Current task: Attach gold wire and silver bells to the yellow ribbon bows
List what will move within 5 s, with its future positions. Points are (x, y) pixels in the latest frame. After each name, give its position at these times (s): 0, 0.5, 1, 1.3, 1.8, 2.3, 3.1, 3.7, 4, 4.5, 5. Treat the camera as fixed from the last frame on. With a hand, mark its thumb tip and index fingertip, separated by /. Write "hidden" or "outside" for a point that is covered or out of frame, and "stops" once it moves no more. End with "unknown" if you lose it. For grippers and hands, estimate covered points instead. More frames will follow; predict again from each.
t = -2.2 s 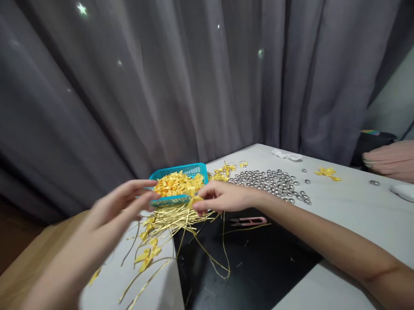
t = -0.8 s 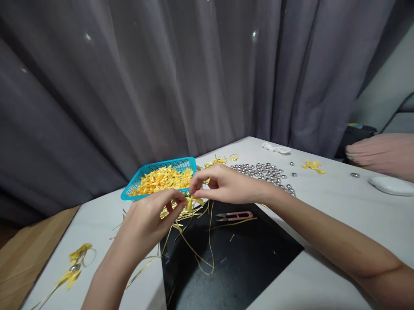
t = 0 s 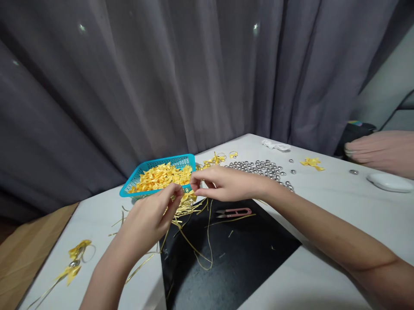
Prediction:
yellow ribbon bow with gold wire: (188, 197) (188, 195) (181, 188) (181, 191) (182, 192) (179, 188) (194, 191) (210, 227) (201, 217) (173, 216) (175, 218)
left hand: (180, 197)/(180, 201) (180, 195)/(179, 199) (180, 185)/(178, 189) (178, 187)/(177, 192) (177, 192)/(175, 197) (180, 186)/(178, 191) (191, 195)/(188, 201) (207, 225)/(209, 226) (194, 220)/(194, 220) (170, 216)/(168, 217) unknown
right hand: (197, 193)/(197, 195) (194, 188)/(196, 191) (175, 193)/(184, 195) (182, 183)/(180, 172) (186, 187)/(188, 188) (174, 196)/(178, 195) (188, 198)/(188, 189) (212, 222)/(216, 223) (220, 211)/(219, 209) (219, 209)/(213, 207) (207, 209)/(209, 211)

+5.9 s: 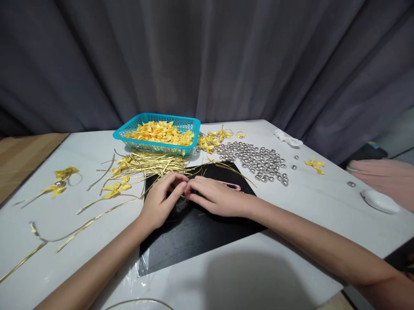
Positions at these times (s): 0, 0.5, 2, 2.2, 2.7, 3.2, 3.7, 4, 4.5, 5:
thin gold string: (186, 196) (203, 181) (185, 189) (185, 188) (183, 177) (200, 194) (206, 194) (203, 200) stops
left hand: (184, 181)/(188, 183) (209, 197)/(213, 176) unknown
right hand: (187, 197)/(189, 200) (195, 162)/(192, 154) (218, 167)/(214, 169) (217, 169)/(215, 172) (224, 163)/(223, 165) (212, 179)/(210, 183) (203, 177)/(202, 184) (201, 179)/(198, 184) (201, 181)/(198, 182) (195, 187)/(197, 186)

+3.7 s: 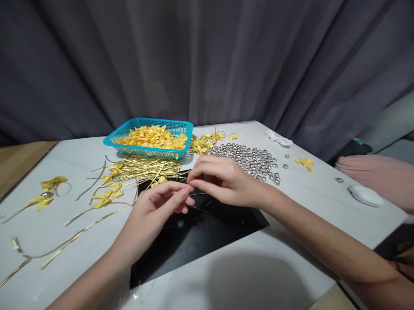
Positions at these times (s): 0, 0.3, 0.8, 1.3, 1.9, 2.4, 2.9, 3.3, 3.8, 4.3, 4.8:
thin gold string: (196, 198) (193, 204) (192, 203) (193, 205) (188, 202) stops
left hand: (190, 189)/(191, 191) (184, 189)/(186, 186) (182, 187)/(182, 180) (187, 196)/(183, 191) (179, 188)/(177, 187) (178, 187)/(175, 192) (176, 188)/(176, 185) (178, 186)/(179, 183) (184, 184)/(186, 185) (183, 184)/(183, 188) (187, 187)/(186, 189)
right hand: (193, 181)/(192, 188) (191, 183)/(188, 188) (191, 185)/(188, 186) (185, 192)/(188, 190) (179, 194)/(178, 189) (174, 195)/(183, 190) (176, 195)/(182, 190) (178, 190)/(184, 185) (183, 181)/(185, 183) (184, 188)/(187, 185) (189, 185)/(190, 189)

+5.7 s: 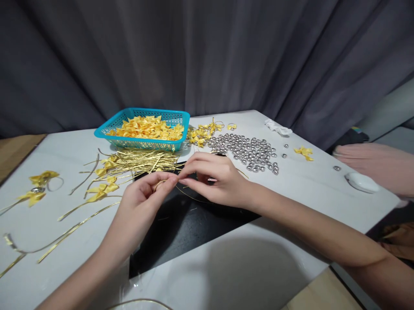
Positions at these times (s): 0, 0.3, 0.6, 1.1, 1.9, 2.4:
right hand: (184, 180)/(180, 182) (184, 177)/(182, 180) (188, 169)/(188, 175) (191, 167)/(192, 172) (181, 177)/(183, 182) (190, 168)/(193, 167)

